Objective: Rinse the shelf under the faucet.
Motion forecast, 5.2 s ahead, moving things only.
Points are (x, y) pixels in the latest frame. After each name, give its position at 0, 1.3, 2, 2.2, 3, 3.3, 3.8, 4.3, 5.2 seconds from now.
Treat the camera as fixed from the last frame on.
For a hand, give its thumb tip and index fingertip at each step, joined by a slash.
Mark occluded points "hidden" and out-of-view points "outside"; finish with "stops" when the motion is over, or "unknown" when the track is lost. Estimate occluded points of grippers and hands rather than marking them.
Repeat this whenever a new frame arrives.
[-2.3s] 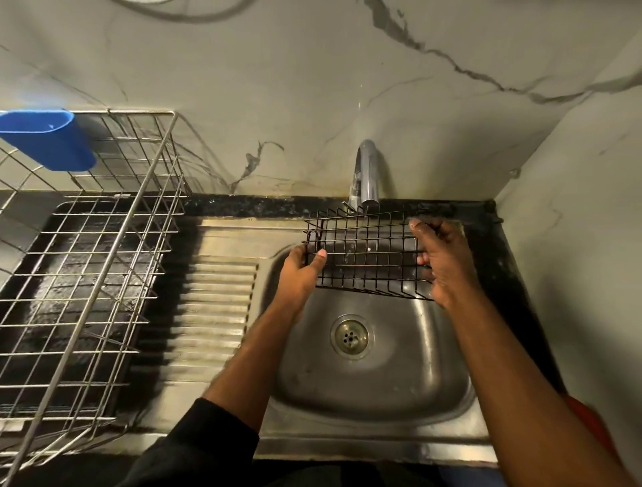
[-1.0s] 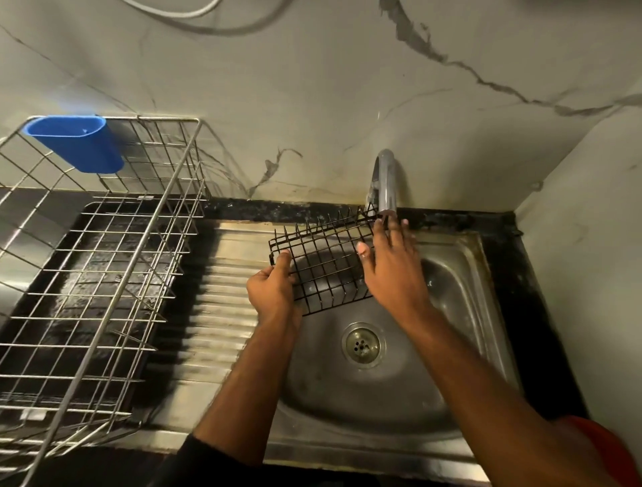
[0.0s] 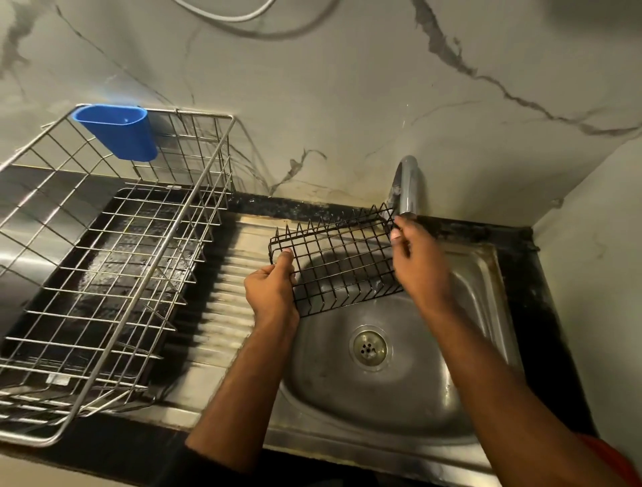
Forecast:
black wire shelf: (336, 261) (350, 283) (332, 280) (333, 278) (371, 276) (383, 280) (399, 281) (396, 280) (368, 281)
left hand: (290, 253)/(291, 270) (294, 241)/(325, 273) (292, 233)/(312, 270) (304, 234)/(319, 274) (361, 262)/(347, 297) (386, 271)/(353, 307) (362, 276)/(337, 293) (354, 247)/(352, 248) (370, 292)/(366, 288)
right hand: (394, 231)/(399, 217) (397, 221)/(382, 220) (389, 255)/(401, 245) (379, 248)/(390, 230) (413, 262)/(410, 256) (421, 249)/(412, 265) (425, 259)/(430, 285) (404, 268)/(415, 273) (436, 244)/(438, 246)

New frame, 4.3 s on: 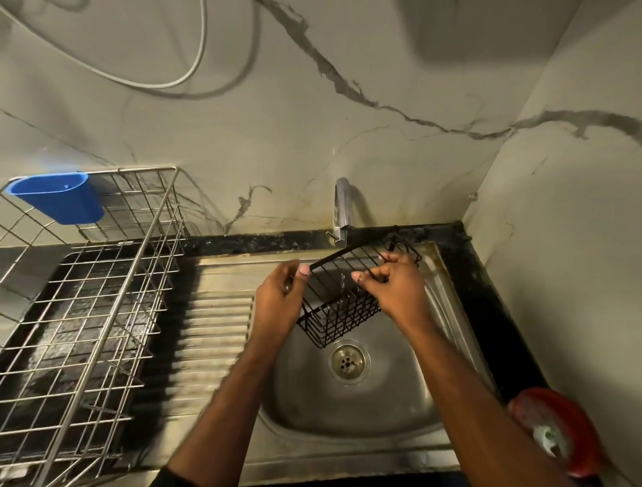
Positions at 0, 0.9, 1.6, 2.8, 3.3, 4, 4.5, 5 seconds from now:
black wire shelf: (349, 287) (326, 293) (336, 289) (388, 280) (398, 280) (392, 280) (403, 281) (408, 285)
left hand: (305, 265)/(305, 266) (328, 302)/(325, 301) (314, 319)/(314, 311) (342, 316)/(331, 295) (347, 306)/(337, 284) (340, 307)/(328, 281) (351, 307)/(341, 282) (347, 277)/(346, 266)
right hand: (354, 275)/(366, 278) (377, 248)/(381, 250) (394, 283)/(393, 293) (455, 293)/(457, 295) (467, 303)/(469, 298) (459, 301)/(465, 291) (471, 306)/(480, 293) (477, 313)/(491, 294)

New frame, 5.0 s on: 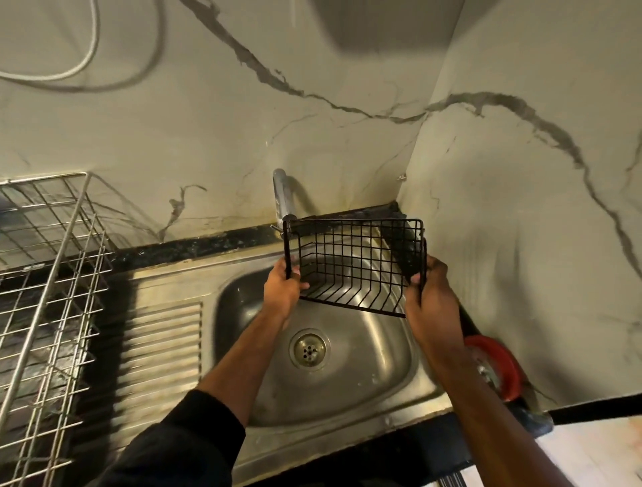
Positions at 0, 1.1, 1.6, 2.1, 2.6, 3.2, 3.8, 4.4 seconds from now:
black wire shelf: (354, 265) (346, 267) (299, 267) (237, 281) (236, 305) (218, 315) (262, 305) (289, 301)
left hand: (296, 266)/(294, 256) (289, 274)/(290, 255) (237, 273)/(242, 270) (182, 319)/(172, 308) (173, 330)/(178, 332) (172, 325)/(176, 341) (195, 315)/(205, 327) (216, 302)/(239, 317)
right hand: (415, 280)/(425, 261) (410, 293)/(412, 273) (360, 280)/(361, 256) (292, 266)/(292, 240) (289, 251)/(290, 242) (305, 233)/(291, 238) (293, 238)/(285, 241) (303, 230)/(299, 229)

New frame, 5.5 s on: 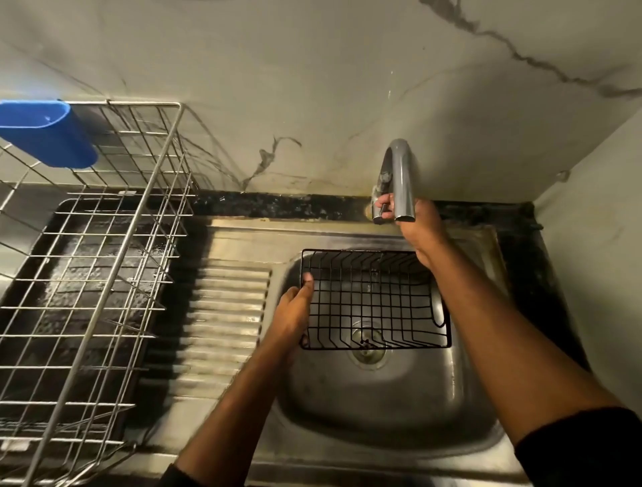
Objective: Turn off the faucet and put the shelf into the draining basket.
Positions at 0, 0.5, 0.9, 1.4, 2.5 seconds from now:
black wire shelf: (374, 299) (354, 313) (334, 335) (316, 351) outside
left hand: (307, 274)/(308, 292) (305, 304)/(300, 310) (266, 366)/(259, 343) (246, 484)/(237, 362) outside
right hand: (388, 207)/(378, 204) (435, 261)/(426, 274) (405, 284)/(389, 317) (408, 279)/(386, 281) (83, 154)/(67, 158)

